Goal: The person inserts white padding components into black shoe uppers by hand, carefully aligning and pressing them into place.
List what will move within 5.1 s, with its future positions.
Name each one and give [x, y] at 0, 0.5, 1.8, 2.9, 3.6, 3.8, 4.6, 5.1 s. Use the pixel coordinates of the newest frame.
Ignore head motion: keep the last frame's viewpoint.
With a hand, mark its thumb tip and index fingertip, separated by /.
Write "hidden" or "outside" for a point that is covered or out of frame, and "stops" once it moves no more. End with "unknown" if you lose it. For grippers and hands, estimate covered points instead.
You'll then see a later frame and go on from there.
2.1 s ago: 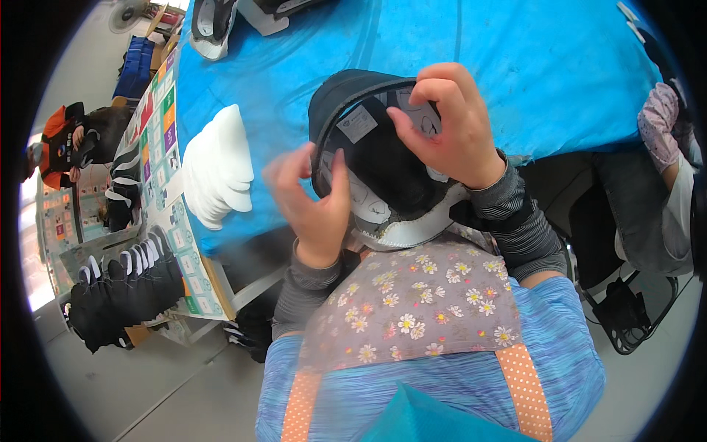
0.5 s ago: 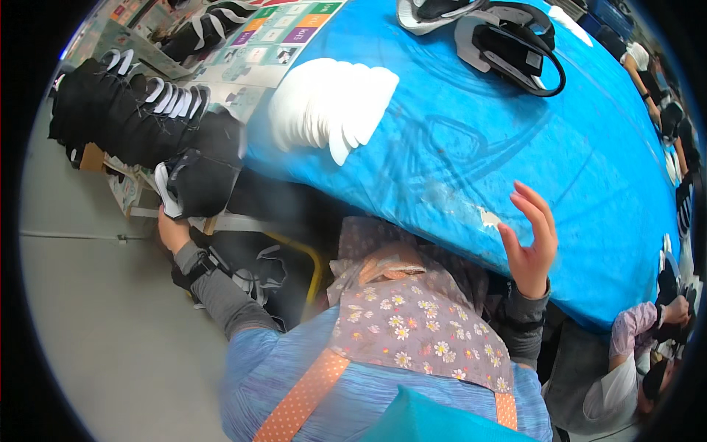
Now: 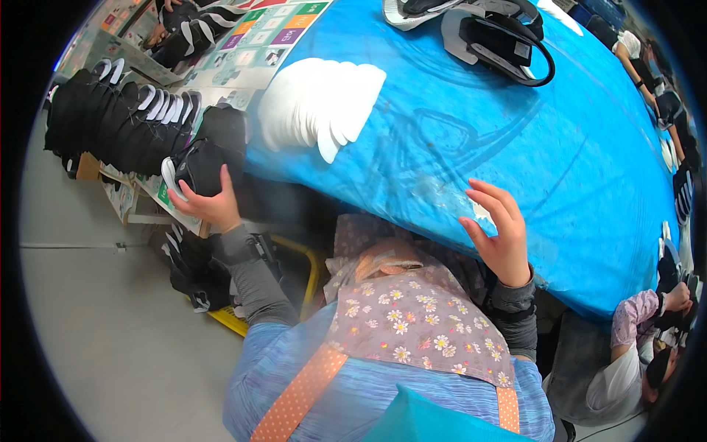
left hand: [221, 167]/[176, 182] [323, 180]/[213, 214] [451, 281]/[419, 336] [455, 275]/[433, 336] [450, 276]/[426, 332] unknown
right hand: [463, 220]/[471, 193] [452, 225]/[464, 199] [435, 261]/[443, 266] [446, 270]/[448, 278] [442, 268]/[442, 264] [446, 270]/[439, 260] [448, 270]/[451, 264] [471, 259]/[462, 254]

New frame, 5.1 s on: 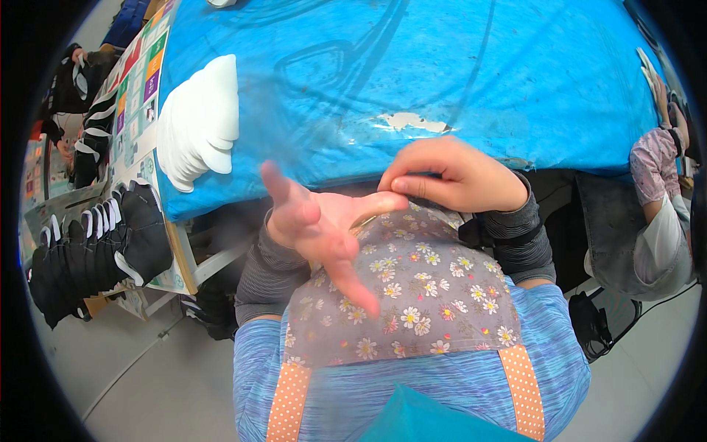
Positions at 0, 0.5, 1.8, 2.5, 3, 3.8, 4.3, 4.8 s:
white padding strip: [223, 97] [223, 97] [223, 97] [223, 97] [223, 97] [199, 81] [334, 45] [333, 20]
left hand: [400, 205]/[376, 316] [379, 175]/[362, 172] [348, 149]/[334, 152] [360, 154]/[329, 164] [269, 138]/[266, 148] [196, 103]/[196, 88] [258, 42]/[247, 12] [300, 13]/[302, 1]
right hand: [398, 191]/[389, 189] [402, 172]/[398, 170] [399, 170]/[430, 155] [388, 162]/[405, 154] [406, 154]/[419, 149] [409, 154]/[420, 148] [406, 37]/[391, 39] [379, 9]/[374, 20]

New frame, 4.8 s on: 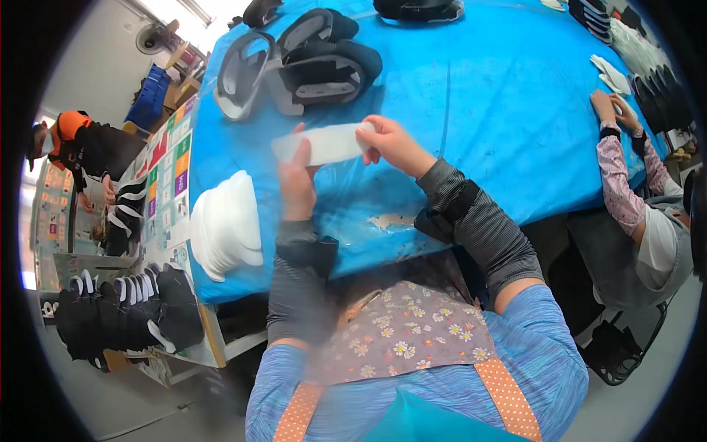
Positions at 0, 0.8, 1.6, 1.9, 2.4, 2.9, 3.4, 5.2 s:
white padding strip: [324, 145] [324, 204] [351, 121] [357, 122] [387, 86] [394, 89] [389, 87] [391, 94]
black shoe upper with grey heel: [326, 80] [326, 80] [337, 69] [343, 72] [350, 185] [366, 202] [239, 138] [566, 34]
black shoe upper with grey heel: [418, 9] [418, 9] [418, 9] [418, 9] [418, 9] [418, 9] [418, 9] [422, 47]
left hand: [298, 140]/[299, 126] [309, 149]/[309, 183] [300, 74]/[302, 42] [298, 81]/[296, 73] [298, 187]/[301, 206] [332, 214]/[332, 203] [210, 173]/[214, 173] [398, 42]/[404, 30]
right hand: [356, 130]/[355, 139] [359, 206]/[323, 136] [358, 116]/[364, 100] [377, 107]/[362, 96] [430, 89]/[404, 70] [433, 86]/[407, 76] [413, 82]/[401, 80] [412, 125]/[416, 73]

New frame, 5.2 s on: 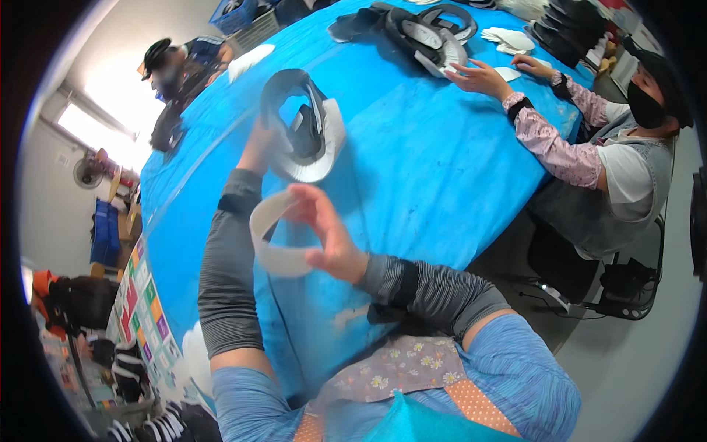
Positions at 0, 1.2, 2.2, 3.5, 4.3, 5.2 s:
white padding strip: [268, 241] [321, 345] [295, 357] [290, 358] [287, 357] [305, 367]
black shoe upper with grey heel: [302, 125] [330, 334] [348, 342] [347, 341] [347, 344] [355, 341]
left hand: [277, 133]/[279, 116] [219, 299]/[211, 268] [277, 356]/[281, 306] unknown
right hand: [301, 261]/[291, 185] [349, 358]/[322, 301] [334, 371]/[330, 319] [329, 370]/[328, 324] [324, 376]/[325, 318] [319, 378]/[319, 319]

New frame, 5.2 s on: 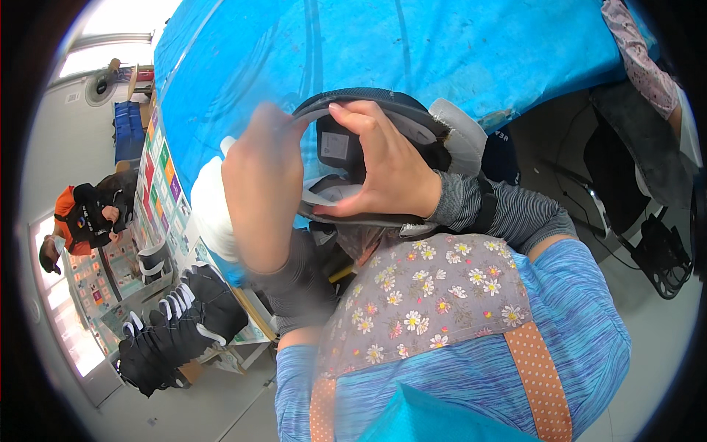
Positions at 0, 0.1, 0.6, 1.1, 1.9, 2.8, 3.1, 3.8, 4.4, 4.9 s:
white padding strip: [307, 186] [307, 187] [308, 174] [291, 129] [293, 131] hidden hidden hidden hidden hidden
black shoe upper with grey heel: [381, 157] [381, 158] [377, 144] [375, 135] [374, 133] [359, 173] [360, 174] [364, 171] stops
left hand: [297, 122]/[280, 127] [297, 121]/[279, 127] [295, 110]/[288, 114] [247, 135]/[298, 86] [245, 143]/[266, 96] [286, 137]/[262, 118] [272, 142]/[263, 135] [277, 147]/[264, 156] [284, 118]/[276, 117] [285, 120]/[280, 115]
right hand: [325, 205]/[333, 110] [326, 205]/[334, 110] [337, 200]/[339, 185] [333, 187]/[319, 173] [349, 181]/[334, 173] [298, 94]/[298, 85] [309, 95]/[308, 89] [321, 94]/[322, 89] [310, 105]/[304, 99] [314, 104]/[312, 99]

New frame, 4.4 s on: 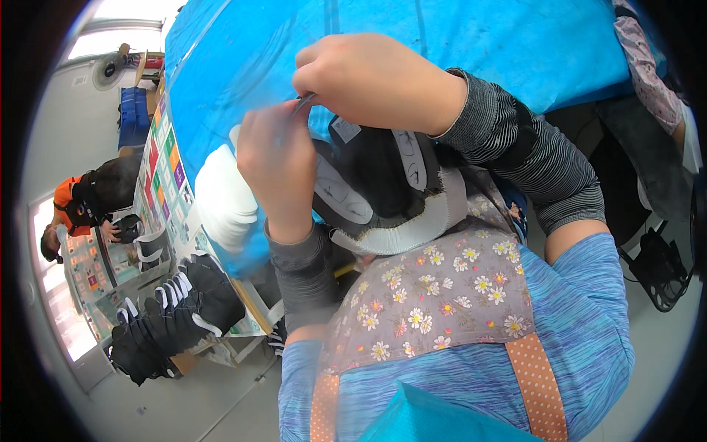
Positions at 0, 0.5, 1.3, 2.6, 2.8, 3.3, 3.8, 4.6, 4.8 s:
left hand: [300, 107]/[292, 106] [302, 109]/[297, 104] [310, 112]/[305, 105] [311, 125]/[304, 115] [303, 137]/[294, 127] [303, 148]/[292, 146] [302, 152]/[292, 148] [308, 147]/[296, 146] [308, 146]/[295, 145]
right hand: [328, 96]/[323, 89] [332, 95]/[331, 90] [356, 94]/[364, 84] [384, 94]/[392, 86] [369, 95]/[372, 90] [363, 98]/[364, 93] [370, 100]/[368, 94] [364, 102]/[368, 96] [361, 102]/[368, 96]

